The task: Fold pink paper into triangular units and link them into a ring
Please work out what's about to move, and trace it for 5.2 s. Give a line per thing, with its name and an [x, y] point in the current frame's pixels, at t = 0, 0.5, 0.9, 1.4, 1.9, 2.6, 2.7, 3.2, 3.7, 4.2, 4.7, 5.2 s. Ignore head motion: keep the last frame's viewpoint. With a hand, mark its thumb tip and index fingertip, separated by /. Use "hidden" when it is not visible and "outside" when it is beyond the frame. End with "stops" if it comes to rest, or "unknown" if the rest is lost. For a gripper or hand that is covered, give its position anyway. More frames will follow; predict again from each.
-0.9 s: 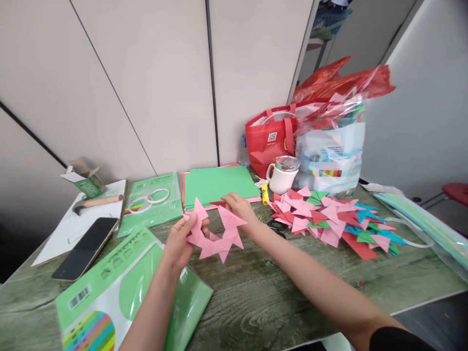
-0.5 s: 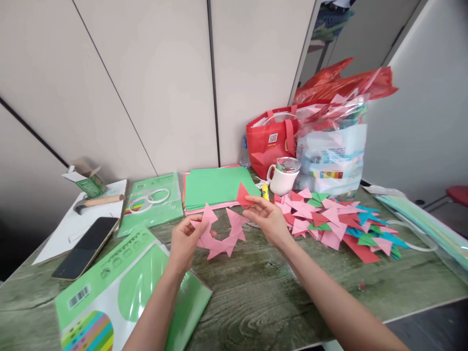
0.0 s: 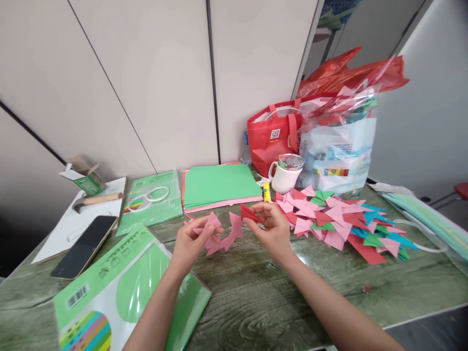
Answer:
pink origami ring: [222, 234] [222, 234] [226, 236] [224, 233] [224, 234] [222, 235] [222, 235] [222, 234] [224, 236] [225, 238] [226, 245] [229, 253]
red folded paper triangle: [249, 214] [242, 216] [247, 214] [235, 230] [233, 232] [231, 233] [232, 233] [230, 231] [231, 232] [232, 231] [238, 229] [236, 231]
left hand: [215, 227]/[217, 221] [215, 226]/[218, 225] [216, 228]/[223, 227] [219, 235]/[220, 230] [218, 235]/[219, 229] [217, 233]/[220, 229] [217, 233]/[219, 228] [216, 232]/[221, 228] [216, 235]/[220, 232] [217, 236]/[220, 232] [223, 236]/[226, 231] [225, 239]/[228, 243]
right hand: [247, 220]/[251, 211] [247, 222]/[250, 214] [249, 219]/[253, 208] [244, 233]/[239, 231] [243, 235]/[237, 234] [242, 235]/[237, 236] [241, 236]/[236, 237] [241, 234]/[236, 235] [241, 231]/[237, 229] [240, 232]/[236, 230] [239, 231]/[238, 220] [241, 229]/[237, 220]

